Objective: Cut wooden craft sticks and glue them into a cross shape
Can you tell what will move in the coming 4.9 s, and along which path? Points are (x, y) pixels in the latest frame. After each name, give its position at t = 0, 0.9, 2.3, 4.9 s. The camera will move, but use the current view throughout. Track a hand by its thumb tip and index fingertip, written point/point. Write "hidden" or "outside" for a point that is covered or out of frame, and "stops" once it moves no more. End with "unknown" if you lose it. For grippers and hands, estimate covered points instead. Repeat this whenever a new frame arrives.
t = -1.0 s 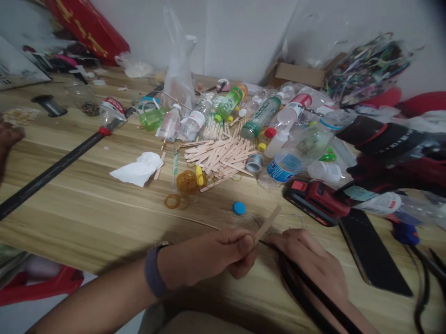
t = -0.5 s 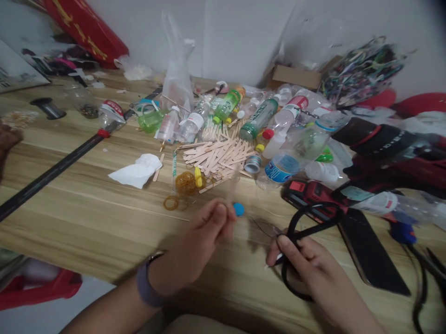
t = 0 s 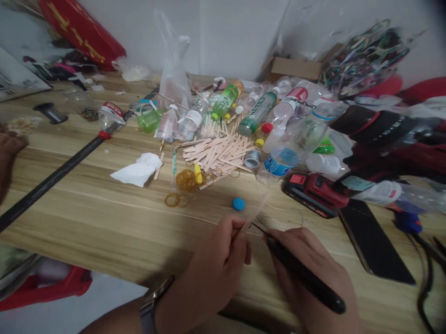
black-handled scissors: (286, 257) (283, 266) (281, 267) (277, 253)
left hand: (242, 230)/(251, 238) (245, 237)/(254, 244) (243, 245)/(251, 255) unknown
right hand: (272, 246)/(264, 238) (283, 254)/(265, 238) (281, 263)/(265, 242) (260, 240)/(255, 246)

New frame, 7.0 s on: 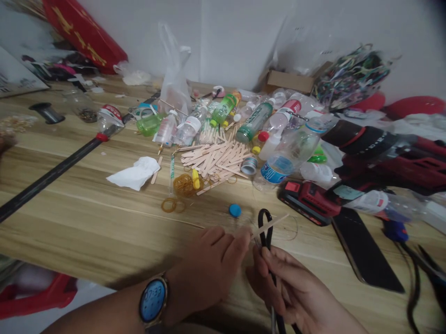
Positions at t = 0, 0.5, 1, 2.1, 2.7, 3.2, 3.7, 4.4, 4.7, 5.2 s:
black-handled scissors: (270, 260) (273, 254) (286, 267) (276, 251) (283, 260) (279, 267) (326, 269) (304, 292) (286, 280) (282, 281)
wooden craft stick: (259, 231) (254, 234) hidden (251, 234) (265, 263) (274, 273) (258, 240) (250, 234) (252, 240) (253, 243)
right hand: (255, 247)/(253, 274) (254, 247)/(252, 270) (261, 252)/(253, 256) (258, 249)/(254, 262) (261, 266)/(250, 286) (266, 276)/(263, 312) (290, 253)/(277, 254) (275, 266)/(264, 259) (278, 270)/(263, 253) (276, 270)/(261, 251)

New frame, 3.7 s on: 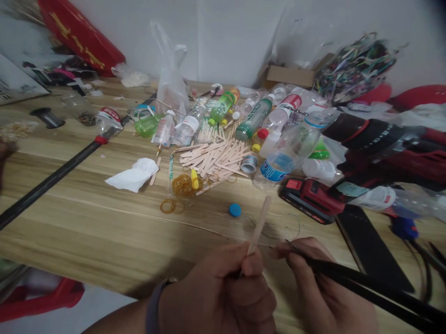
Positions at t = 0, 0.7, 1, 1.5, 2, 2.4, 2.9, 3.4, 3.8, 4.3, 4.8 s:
black-handled scissors: (328, 270) (305, 295) (287, 282) (282, 283) (281, 265) (284, 281) (288, 269) (294, 260) (298, 284) (285, 265) (294, 289)
wooden craft stick: (254, 241) (249, 234) (250, 240) (252, 243) (262, 246) (259, 246) (273, 253) (266, 240) (263, 242) (264, 246) (246, 222)
left hand: (260, 255)/(249, 275) (248, 242)/(245, 255) (245, 251)/(242, 264) (243, 257)/(250, 262) (247, 261)/(257, 264) (262, 243)/(246, 260) (259, 252)/(259, 268) (257, 247)/(258, 260) (256, 246)/(257, 261) (248, 259)/(260, 270) (240, 228)/(245, 227)
right hand: (290, 254)/(277, 255) (275, 268)/(263, 260) (277, 272)/(262, 254) (276, 271)/(261, 251) (265, 256)/(254, 280) (279, 266)/(262, 253) (273, 261)/(269, 293) (271, 256)/(263, 270) (274, 257)/(262, 253) (269, 259)/(264, 280) (287, 273)/(268, 257)

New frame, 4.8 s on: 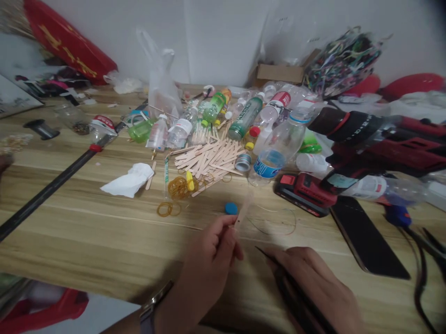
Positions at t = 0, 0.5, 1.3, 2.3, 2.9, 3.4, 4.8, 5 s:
black-handled scissors: (287, 283) (260, 263) (252, 253) (252, 253) (252, 253) (252, 253) (258, 262) (256, 261)
wooden craft stick: (240, 220) (244, 243) (250, 238) (250, 239) (253, 245) (255, 258) (211, 235) (208, 234)
thin bamboo skewer: (195, 227) (195, 227) (199, 229) (173, 275) (172, 280) (199, 271) (159, 218) (165, 211)
left hand: (233, 227)/(240, 225) (235, 245)/(231, 263) (184, 228)/(193, 234) (221, 258)/(243, 241) (227, 261)/(251, 245) (228, 269)/(259, 260) (193, 230)/(211, 228) (194, 228)/(210, 227)
right hand: (281, 268)/(262, 253) (255, 264)/(249, 255) (258, 251)/(251, 249) (256, 250)/(246, 249) (255, 260)/(244, 251) (257, 273)/(248, 272) (256, 264)/(253, 250) (255, 264)/(255, 261)

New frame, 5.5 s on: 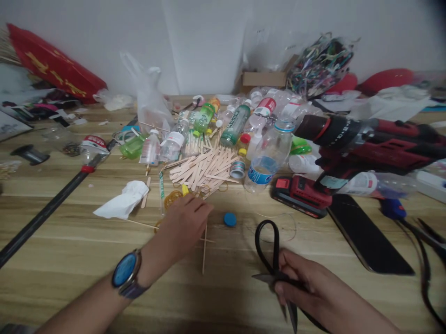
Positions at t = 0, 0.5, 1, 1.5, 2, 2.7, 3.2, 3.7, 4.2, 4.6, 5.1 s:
black-handled scissors: (280, 276) (300, 280) (295, 265) (292, 271) (276, 267) (269, 268) (263, 256) (264, 258) (282, 253) (296, 255) (294, 273)
wooden craft stick: hidden hidden (244, 259) (250, 270) (245, 273) (243, 273) (246, 272) (246, 272) (252, 271) (251, 256) (256, 258)
left hand: (203, 212)/(210, 210) (220, 174)/(217, 170) (234, 261)/(239, 274) (239, 268)/(240, 273) (236, 296)/(242, 295) (238, 301)/(241, 300) (241, 308)/(242, 303) (241, 307)/(242, 306) (235, 277)/(238, 280) (243, 264)/(247, 277) (253, 271)/(261, 275)
right hand: (272, 278)/(281, 287) (289, 282)/(293, 295) (286, 273)/(287, 280) (286, 276)/(288, 278) (278, 268)/(278, 271) (285, 265)/(275, 274) (272, 256)/(265, 255) (273, 258)/(267, 259) (280, 257)/(279, 255) (288, 257)/(299, 278) (284, 273)/(283, 276)

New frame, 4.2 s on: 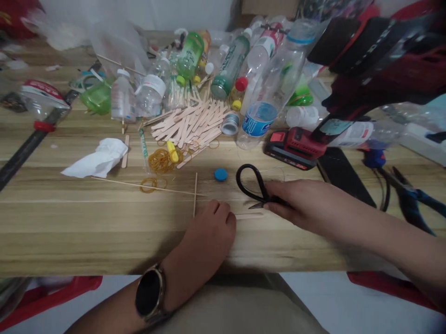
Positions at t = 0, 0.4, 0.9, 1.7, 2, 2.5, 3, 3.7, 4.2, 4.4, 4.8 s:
black-handled scissors: (270, 199) (286, 197) (281, 213) (284, 224) (283, 224) (279, 220) (277, 220) (271, 215) (273, 220) stops
wooden craft stick: (240, 216) (241, 203) (246, 204) (248, 201) (247, 201) (243, 201) (242, 205) stops
left hand: (225, 222)/(228, 225) (233, 210)/(236, 220) (243, 214)/(249, 217) (242, 212)/(246, 216) (240, 214)/(245, 215) (250, 206)/(246, 215) (246, 212)/(249, 222) (233, 213)/(238, 216) (236, 210)/(242, 224) (236, 211)/(243, 223) (237, 214)/(243, 225)
right hand: (268, 203)/(267, 202) (278, 199)/(286, 215) (272, 213)/(270, 216) (271, 220)/(261, 223) (270, 223)/(266, 227) (276, 216)/(262, 216) (274, 216)/(256, 206) (260, 215)/(257, 227) (263, 217)/(259, 222) stops

